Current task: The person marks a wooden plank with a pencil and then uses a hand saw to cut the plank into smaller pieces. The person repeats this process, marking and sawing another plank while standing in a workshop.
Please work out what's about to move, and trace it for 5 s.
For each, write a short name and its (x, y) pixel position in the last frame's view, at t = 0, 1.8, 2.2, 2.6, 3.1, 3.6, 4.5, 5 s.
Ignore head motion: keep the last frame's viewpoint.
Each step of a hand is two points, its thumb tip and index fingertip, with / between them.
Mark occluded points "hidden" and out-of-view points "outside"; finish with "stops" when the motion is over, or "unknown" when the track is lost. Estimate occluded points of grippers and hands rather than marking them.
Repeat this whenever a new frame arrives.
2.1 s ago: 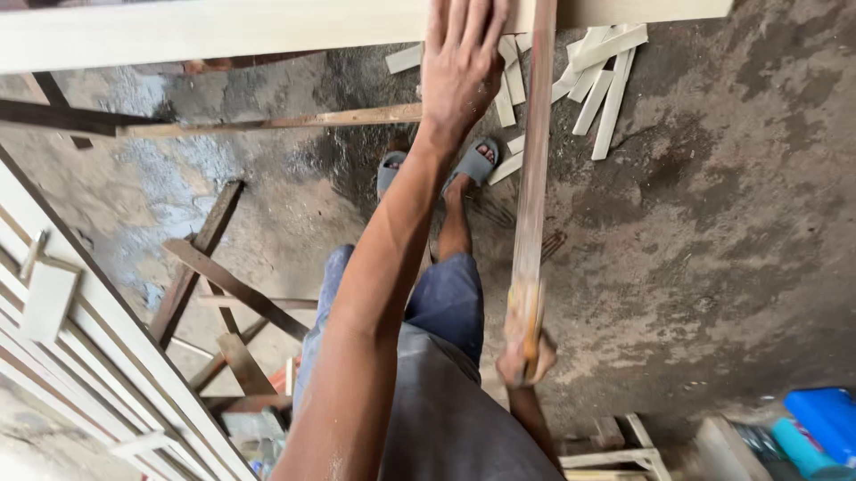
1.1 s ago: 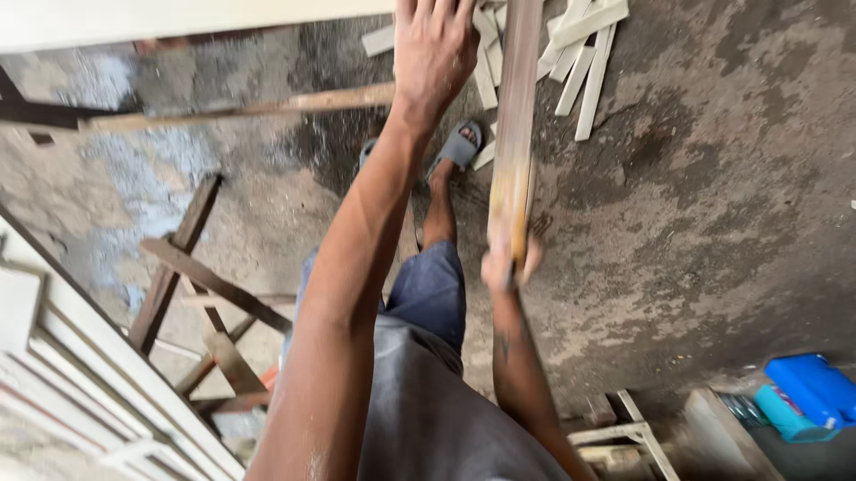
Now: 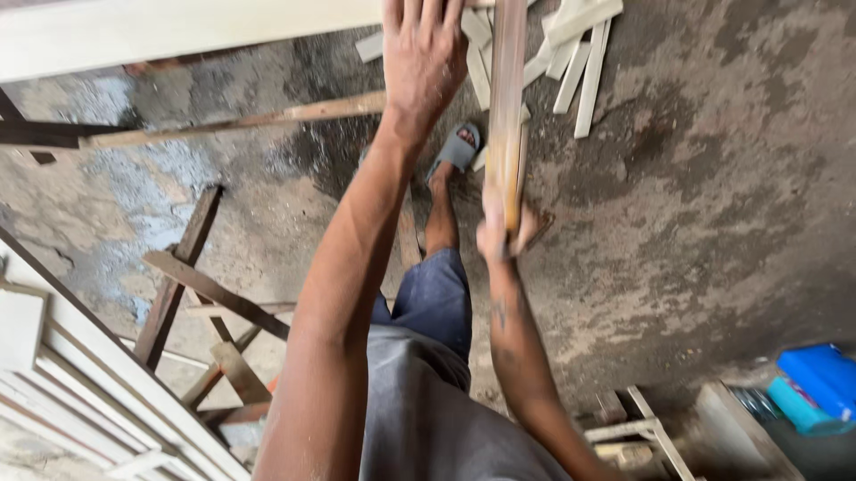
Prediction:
hand saw with orange handle: (506, 120) (511, 212) (512, 131) (518, 138) (520, 217) (513, 150) (517, 189) (510, 144)
long pale wooden plank: (281, 23) (289, 18) (287, 6) (278, 5) (290, 19) (269, 23) (299, 15) (281, 23)
right hand: (498, 211)/(506, 198) (511, 371)/(525, 363) (504, 245)/(514, 238) (523, 268)/(532, 265) (515, 392)/(514, 389) (511, 264)/(528, 249) (513, 348)/(513, 326) (507, 251)/(510, 230)

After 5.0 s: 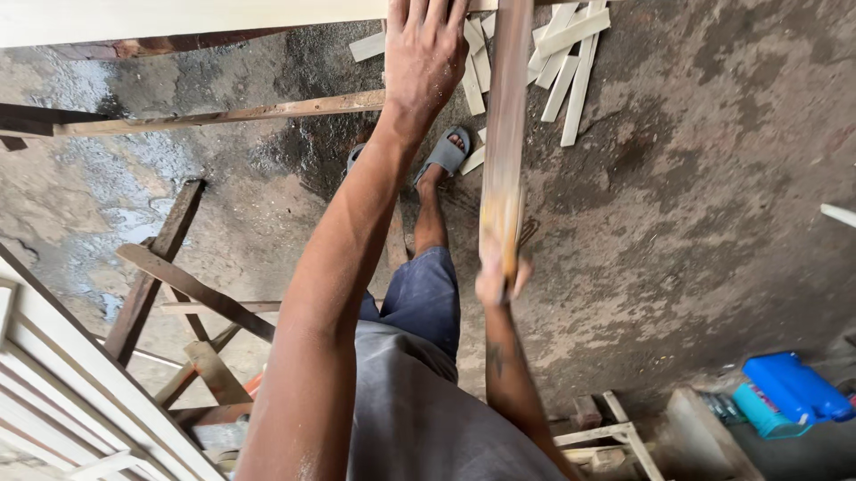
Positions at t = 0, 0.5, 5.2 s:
hand saw with orange handle: (504, 147) (503, 97) (501, 80)
long pale wooden plank: (281, 13) (268, 15) (258, 12)
right hand: (499, 253)/(502, 232) (495, 186)/(513, 166) (492, 206)/(500, 195)

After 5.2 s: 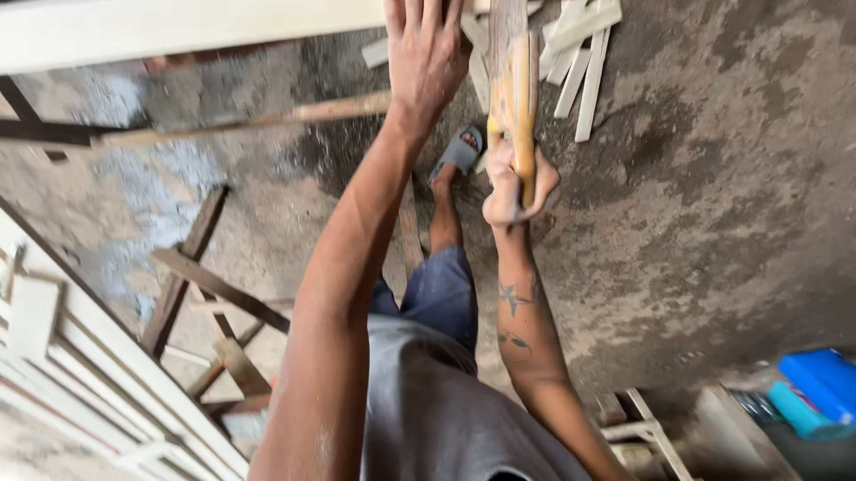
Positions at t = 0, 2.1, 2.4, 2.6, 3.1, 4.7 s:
hand saw with orange handle: (512, 73) (613, 135) (605, 125) (595, 130) (733, 101) outside
long pale wooden plank: (281, 20) (236, 38) (261, 30) (265, 18) (356, 6) (214, 33)
pencil: (13, 271) hidden hidden hidden hidden outside
left hand: (458, 36)/outside (475, 33)/outside (418, 25)/outside (418, 17)/outside outside outside
right hand: (506, 197)/(514, 186) (569, 274)/(573, 268) (578, 266)/(579, 260) (590, 269)/(588, 264) (661, 272)/(660, 266) (21, 106)/outside

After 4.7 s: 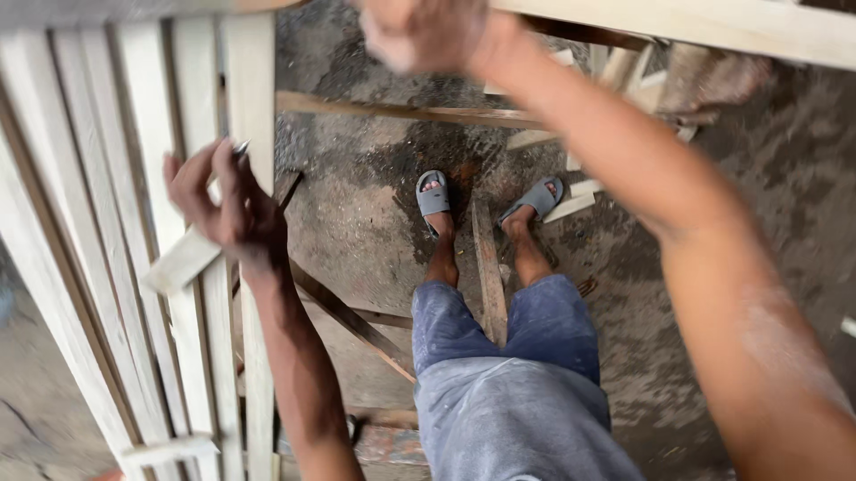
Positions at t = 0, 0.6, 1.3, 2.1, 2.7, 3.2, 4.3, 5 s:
hand saw with orange handle: (160, 8) outside outside stops
long pale wooden plank: (709, 24) (709, 24) (709, 24) (709, 24) (709, 24) (709, 24) (740, 14) (769, 25)
short pale wood piece: (182, 262) (182, 262) (512, 137) (800, 46) (807, 44) (809, 45) (795, 52) (781, 44)
pencil: (238, 154) (518, 165) (670, 179) (820, 102) (800, 98) (805, 104) (846, 111) (842, 30)
left hand: (242, 157)/(234, 143) (410, 202)/(392, 178) (516, 164)/(527, 111) (792, 76)/(842, 8) (805, 78)/(845, 12) (796, 82)/(855, 15) (784, 85)/(843, 17) outside
right hand: (373, 12)/(346, 4) (523, 177)/(516, 162) (665, 176)/(657, 171) (825, 89)/(821, 73) (805, 86)/(804, 77) (806, 91)/(822, 78) (841, 94)/(852, 75) outside

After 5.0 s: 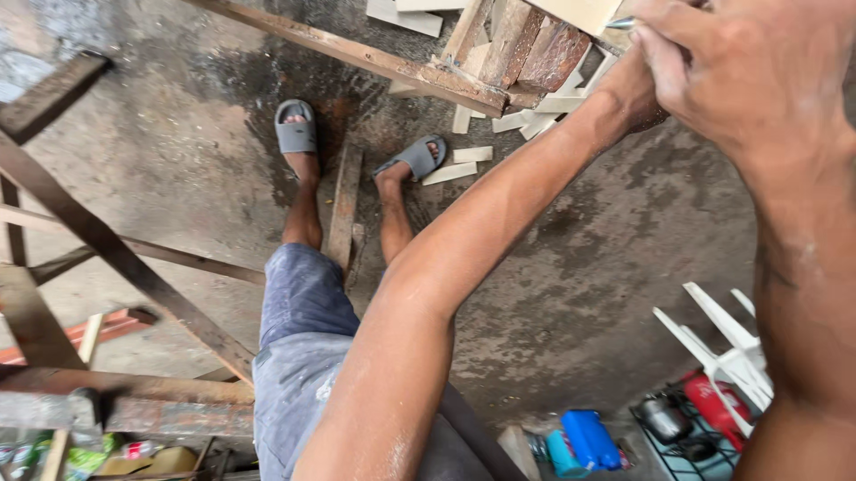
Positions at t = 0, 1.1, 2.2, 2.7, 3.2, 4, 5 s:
short pale wood piece: (618, 37) (681, 33) (691, 64) (683, 38) outside outside outside
pencil: (623, 24) hidden (597, 21) (566, 71) (516, 150) outside outside
left hand: (703, 65)/(731, 22) (697, 76)/(738, 38) (689, 84)/(719, 57) (733, 49)/(737, 29) outside outside outside
right hand: (656, 29)/(664, 10) outside (637, 12)/outside unknown

